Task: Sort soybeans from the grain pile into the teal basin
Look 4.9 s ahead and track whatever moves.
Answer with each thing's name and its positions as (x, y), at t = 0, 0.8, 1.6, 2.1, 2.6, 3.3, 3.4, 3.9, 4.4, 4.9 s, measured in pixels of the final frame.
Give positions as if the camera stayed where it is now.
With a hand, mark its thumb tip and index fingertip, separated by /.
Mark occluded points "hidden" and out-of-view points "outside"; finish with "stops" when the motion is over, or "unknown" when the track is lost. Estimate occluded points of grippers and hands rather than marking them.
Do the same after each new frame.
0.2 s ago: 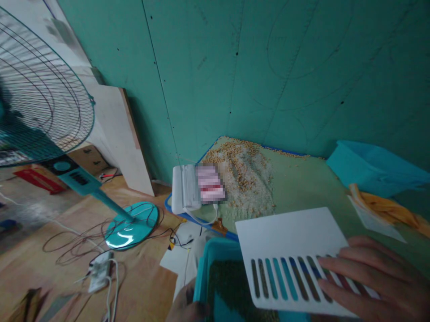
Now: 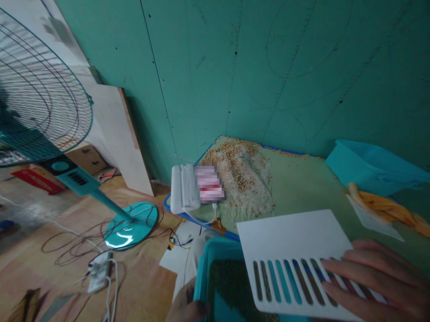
white slotted plastic scraper: hidden (314, 246) (308, 242) (326, 235) (328, 239) (310, 225) (310, 226) (321, 248) (328, 230) (312, 216)
teal basin with beans: (249, 291) (254, 294) (256, 294) (256, 293) (257, 291) (256, 292) (256, 292) (255, 291) (263, 293) (260, 294)
left hand: (210, 309)/(216, 284) (214, 311)/(222, 282) (218, 308)/(224, 270) (218, 306)/(221, 265) (218, 303)/(220, 266) (216, 301)/(222, 275) (217, 302)/(223, 277) (216, 303)/(222, 278) (223, 305)/(230, 277) (219, 306)/(225, 281)

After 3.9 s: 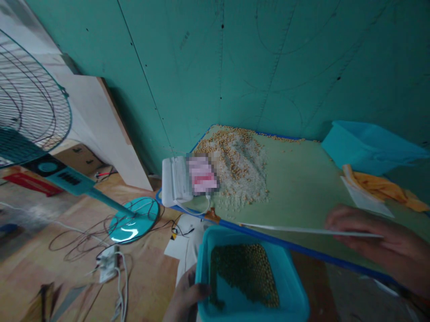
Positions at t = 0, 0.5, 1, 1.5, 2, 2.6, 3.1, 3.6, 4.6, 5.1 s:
white slotted plastic scraper: (312, 231) (319, 213) (304, 200) (309, 206) (311, 213) (313, 222) (322, 207) (330, 194) (337, 212) (336, 209)
teal basin with beans: (249, 275) (256, 276) (254, 277) (254, 277) (254, 276) (254, 276) (256, 277) (255, 278) (258, 279) (259, 278)
left hand: (211, 288)/(218, 264) (217, 289)/(224, 264) (214, 291)/(220, 267) (216, 291)/(222, 265) (216, 289)/(222, 263) (216, 289)/(221, 265) (218, 289)/(223, 262) (216, 291)/(223, 267) (220, 290)/(227, 262) (221, 290)/(226, 264)
right hand: (339, 238)/(331, 236) (343, 217)/(335, 217) (325, 206)/(319, 208) (332, 213)/(324, 212) (334, 218)/(328, 219) (339, 230)/(331, 229) unknown

